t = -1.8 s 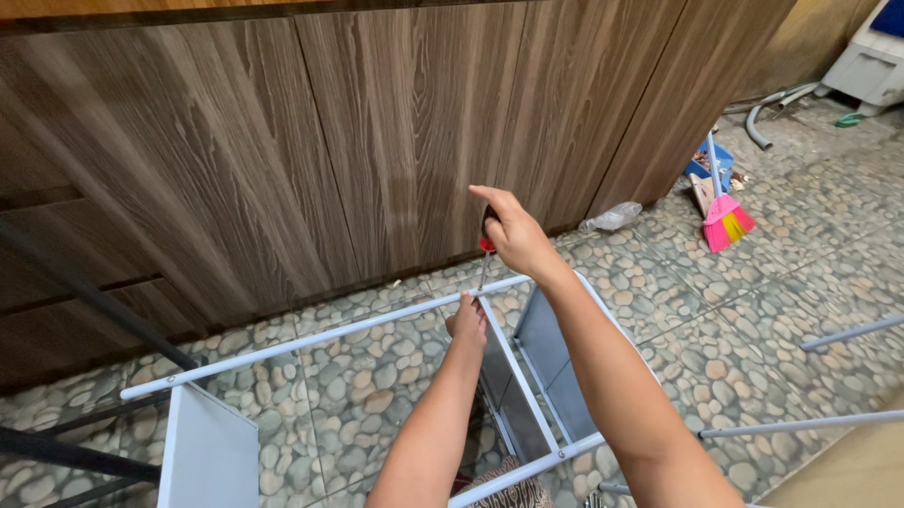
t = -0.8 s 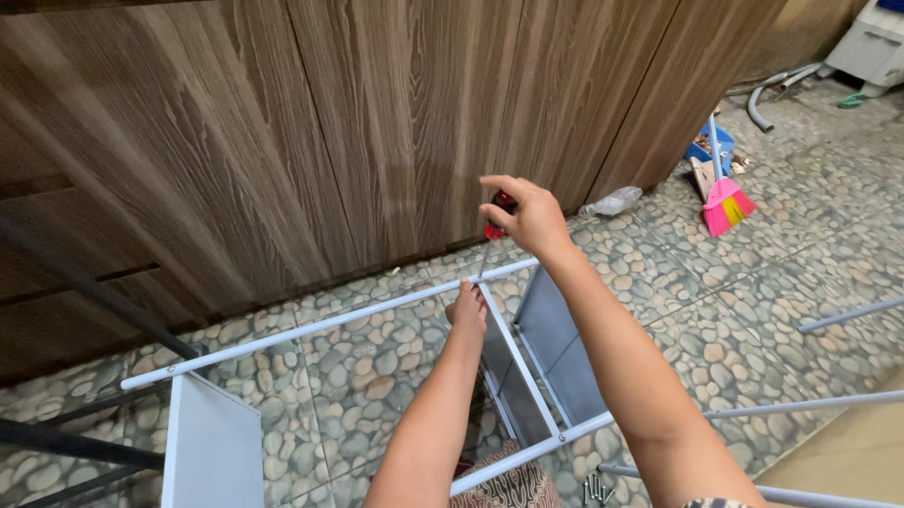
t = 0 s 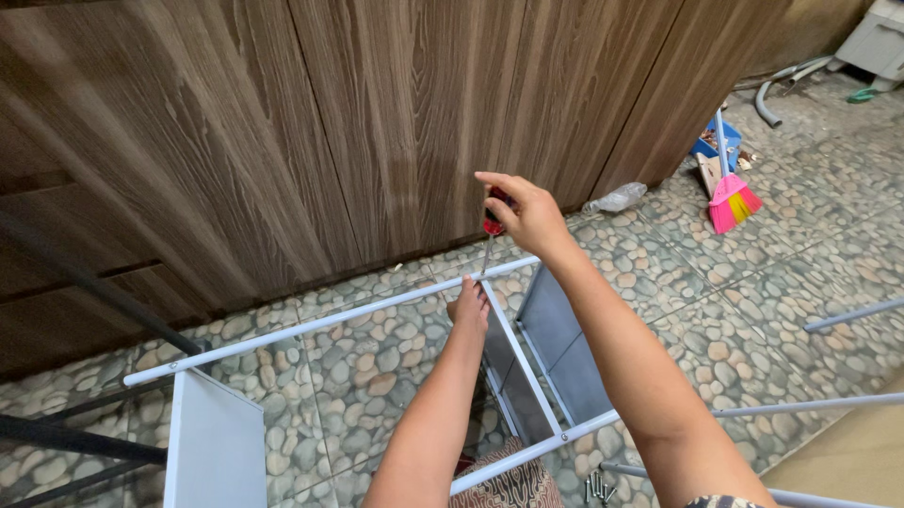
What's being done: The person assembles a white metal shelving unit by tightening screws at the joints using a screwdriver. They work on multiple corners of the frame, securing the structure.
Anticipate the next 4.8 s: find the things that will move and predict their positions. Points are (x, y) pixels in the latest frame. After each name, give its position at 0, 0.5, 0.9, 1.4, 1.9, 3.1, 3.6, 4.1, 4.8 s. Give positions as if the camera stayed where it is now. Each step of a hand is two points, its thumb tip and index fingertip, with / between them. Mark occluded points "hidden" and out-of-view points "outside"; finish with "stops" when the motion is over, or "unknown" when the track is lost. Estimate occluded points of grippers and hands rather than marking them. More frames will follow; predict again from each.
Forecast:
right hand: (486, 202)/(480, 174) (486, 210)/(491, 181) (484, 210)/(484, 186) (485, 211)/(501, 190) (479, 210)/(495, 190) (474, 213)/(501, 207) (487, 214)/(498, 189) (482, 222)/(488, 188) (493, 214)/(516, 196)

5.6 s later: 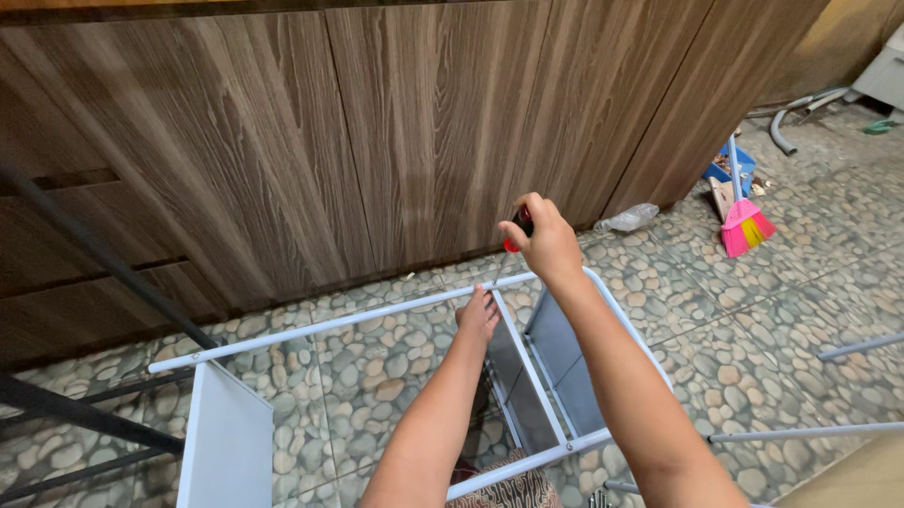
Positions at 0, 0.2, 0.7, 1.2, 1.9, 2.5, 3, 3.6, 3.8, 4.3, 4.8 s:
red and black screwdriver: (511, 243) (506, 244) (513, 244) (518, 245) (733, 413) outside outside outside outside outside outside
maroon plaid cloth: hidden hidden hidden hidden (506, 468) (506, 468) (506, 468) (506, 468) (506, 468) (569, 468) (490, 506)
left hand: (479, 285)/(483, 293) (479, 284)/(485, 291) (475, 284)/(484, 284) (460, 283)/(473, 287) (497, 351)/(488, 337) (483, 443)/(474, 405) (480, 446)/(471, 412) outside outside (382, 486)/(378, 468) (475, 489)/(472, 463)
right hand: (503, 226)/(520, 206) (505, 234)/(508, 201) (501, 222)/(530, 210) (508, 224)/(520, 204) (861, 447)/(846, 442) (643, 472)/(643, 462) outside/(547, 497) (561, 506)/(564, 501) (550, 488)/(547, 489) (628, 477)/(630, 471) outside

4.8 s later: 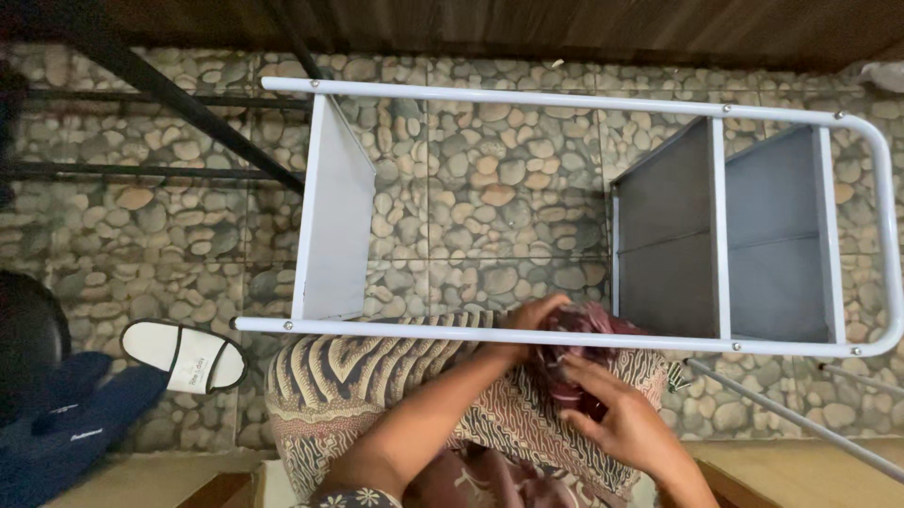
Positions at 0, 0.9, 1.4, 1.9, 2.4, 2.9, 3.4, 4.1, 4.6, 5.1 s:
red and black screwdriver: (576, 409) (637, 338) (657, 358) (683, 320) (685, 372) (798, 393) outside outside outside outside
maroon plaid cloth: (576, 346) (467, 265) stops
left hand: (569, 328)/(574, 304) (335, 352)/(337, 349) (319, 353)/(324, 346) (308, 255)/(305, 234) (303, 264)/(302, 254) (220, 257)/(220, 253) (599, 172)/(605, 159) (734, 138)/(729, 134) (735, 134)/(726, 133) (745, 130)/(731, 127)
right hand: (571, 417)/(567, 366) (600, 342)/(615, 307) (610, 297)/(621, 284) (635, 292)/(646, 269) (630, 301)/(644, 271) (846, 319)/(855, 293) outside outside outside outside

